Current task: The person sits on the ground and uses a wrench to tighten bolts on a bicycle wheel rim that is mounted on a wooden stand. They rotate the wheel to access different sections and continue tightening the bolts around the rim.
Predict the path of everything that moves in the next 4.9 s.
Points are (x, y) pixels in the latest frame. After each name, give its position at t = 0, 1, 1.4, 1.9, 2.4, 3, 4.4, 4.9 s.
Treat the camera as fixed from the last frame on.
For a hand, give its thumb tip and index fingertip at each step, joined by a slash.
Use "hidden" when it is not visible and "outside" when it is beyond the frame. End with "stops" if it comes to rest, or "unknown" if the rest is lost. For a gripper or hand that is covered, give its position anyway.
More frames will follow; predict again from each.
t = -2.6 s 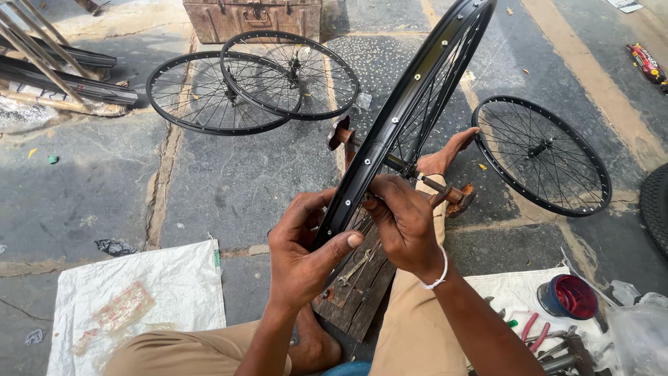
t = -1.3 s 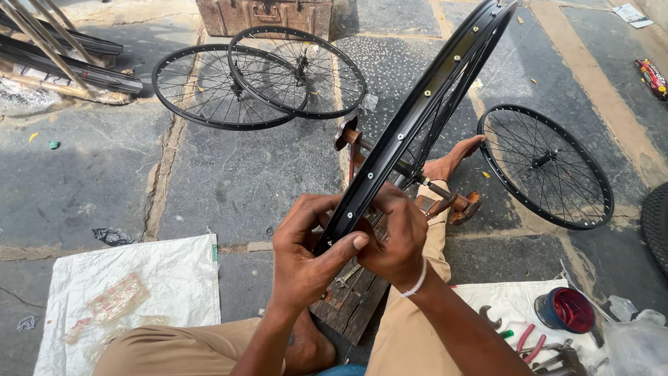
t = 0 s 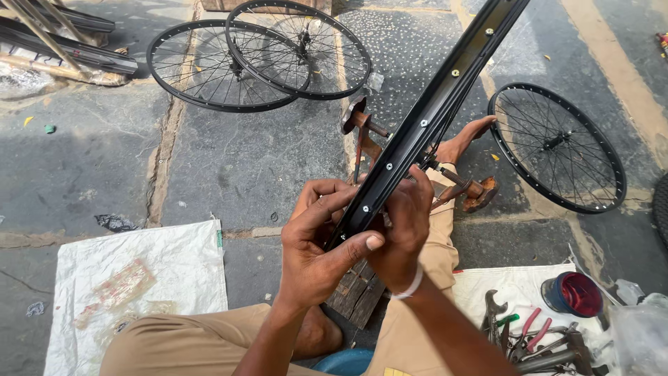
black spoked bicycle wheel: (423, 125) (421, 125) (421, 120) (411, 125) (418, 125) (406, 131) (324, 181) (299, 182)
small round metal spoke key: hidden hidden (398, 197) (389, 200) (380, 204) (393, 170) (374, 279) (374, 279)
silver open-ended wrench: (360, 261) (360, 261) (360, 261) (360, 261) (360, 261) (360, 261) (353, 267) (514, 289)
left hand: (376, 241)/(359, 190) (373, 235)/(359, 190) (361, 240)/(332, 167) (365, 228)/(350, 187) (371, 233)/(355, 183) (367, 221)/(351, 173) (327, 280)/(316, 264) (326, 284)/(314, 268)
right hand: (353, 203)/(365, 184) (357, 206)/(374, 185) (391, 212)/(402, 193) (377, 218)/(361, 177) (361, 196)/(381, 184) (393, 191)/(402, 176) (377, 268)/(371, 258) (531, 280)/(532, 281)

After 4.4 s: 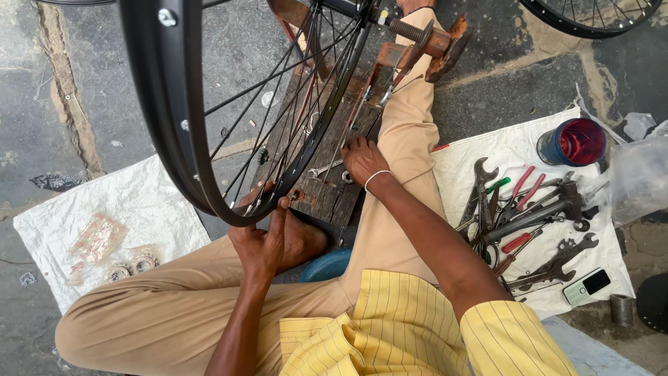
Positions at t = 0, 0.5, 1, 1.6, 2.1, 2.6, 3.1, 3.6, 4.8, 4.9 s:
black spoked bicycle wheel: (256, 73) (255, 82) (353, 127) outside stops
silver open-ended wrench: (328, 167) (505, 168) hidden hidden (561, 234) (494, 237) (371, 242) (357, 201) stops
flat dark multi-hole spanner: (532, 278) (532, 278) (532, 278) (619, 269) (627, 240) outside (113, 275) outside hidden hidden
left hand: (283, 202)/(268, 186) (283, 207)/(267, 191) (288, 209)/(273, 192) (266, 222)/(259, 214) (306, 249)/(307, 246) (315, 256)/(320, 251) (78, 262)/(142, 220) (210, 23)/(207, 21) (273, 40)/(274, 0) (269, 31)/outside
right hand: (355, 162)/(348, 151) (527, 152)/(528, 152) (528, 227)/(528, 229) (569, 250)/(576, 255) (548, 231)/(571, 235) (607, 186)/(613, 196) (363, 204)/(349, 218) (349, 180)/(345, 188) (356, 184)/(349, 182) (361, 181)/(353, 176)

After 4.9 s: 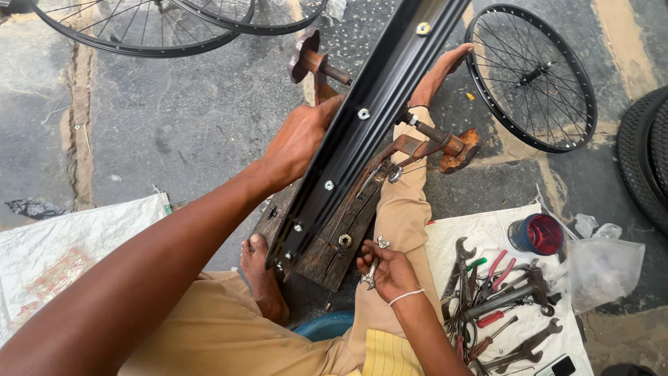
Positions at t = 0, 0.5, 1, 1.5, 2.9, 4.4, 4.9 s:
silver open-ended wrench: (374, 263) (429, 156) (440, 143) (412, 142) (447, 162) (418, 182) (425, 138)
left hand: (348, 119)/(351, 93) (351, 114)/(343, 110) (360, 104)/(342, 111) (357, 112)/(343, 111) (351, 113)/(338, 114) (345, 132)/(334, 149) (344, 141)/(339, 144)
right hand: (375, 244)/(367, 238) (407, 153)/(420, 127) (415, 150)/(408, 140) (402, 152)/(393, 149) (427, 145)/(419, 138) (394, 203)/(380, 191) (403, 157)/(380, 160)

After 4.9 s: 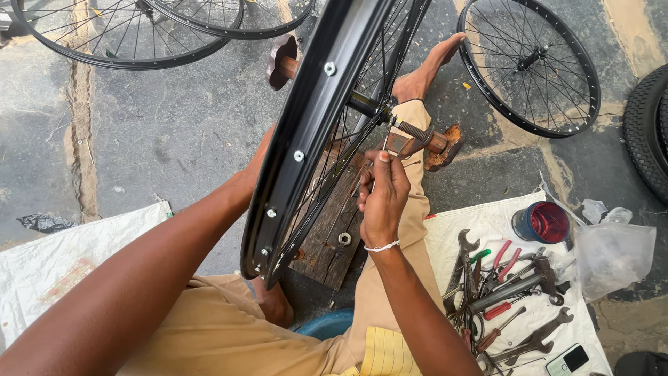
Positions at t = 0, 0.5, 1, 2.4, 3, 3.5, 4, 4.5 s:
black spoked bicycle wheel: (334, 120) (334, 120) (334, 120) (332, 127) (310, 127) (310, 127) (310, 133) (310, 139)
silver open-ended wrench: (385, 143) (353, 148) (349, 147) (302, 272) (315, 324) (468, 249) (461, 270) (461, 270)
flat dark multi-hole spanner: hidden hidden hidden (256, 146) (296, 320) (457, 246) (436, 259) (436, 259)
left hand: (328, 143)/(326, 145) (330, 136)/(323, 144) (336, 136)/(328, 153) (254, 165)/(256, 168) (280, 331)/(278, 329) (250, 275)/(247, 261) (240, 200)/(235, 194) (228, 198)/(223, 182)
right hand: (388, 155)/(366, 160) (378, 147)/(361, 159) (380, 147)/(364, 158) (318, 238)/(308, 217) (310, 325)/(311, 319) (456, 244)/(458, 248) unknown

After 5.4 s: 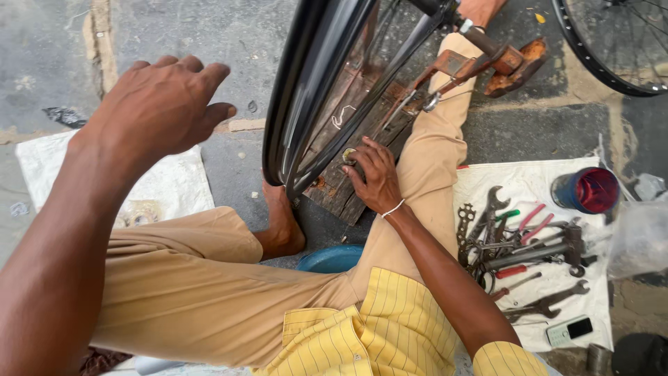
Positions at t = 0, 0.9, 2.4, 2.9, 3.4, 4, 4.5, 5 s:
black spoked bicycle wheel: (350, 68) (309, 94) (349, 113) (310, 99) (358, 76) (464, 2) outside outside
small round metal spoke key: (350, 157) (349, 154) (348, 153) (347, 149) (344, 151) (404, 69) (393, 99) (382, 129)
left hand: (230, 109)/(220, 75) (232, 178)/(244, 183) (284, 68)/(246, 61) (306, 189)/(287, 173) (289, 211)/(260, 163) (363, 152)/(333, 75) (365, 153)/(333, 73) (374, 153)/(355, 48)
right hand: (347, 166)/(353, 155) (345, 163)/(350, 153) (343, 159)/(348, 150) (343, 160)/(348, 150) (340, 164)/(349, 150) (372, 103)/(413, 50) (358, 126)/(342, 57) (365, 116)/(389, 73)

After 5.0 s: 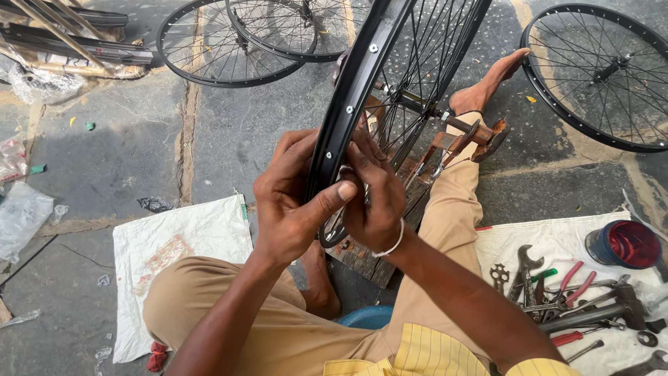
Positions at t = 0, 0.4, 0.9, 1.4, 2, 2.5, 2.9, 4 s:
black spoked bicycle wheel: (395, 99) (390, 98) (398, 96) (353, 179) (316, 193) (316, 193) (316, 193) (311, 202)
small round metal spoke key: (350, 174) hidden hidden hidden (361, 224) stops
left hand: (348, 190)/(332, 133) (353, 185)/(323, 141) (354, 183)/(322, 136) (333, 147)/(313, 120) (242, 228)/(253, 230) (268, 234)/(274, 240) (270, 235)/(277, 242) (295, 254)/(292, 241)
right hand: (342, 170)/(352, 143) (364, 163)/(340, 131) (355, 144)/(367, 123) (420, 138)/(428, 131) (360, 232)/(362, 223) stops

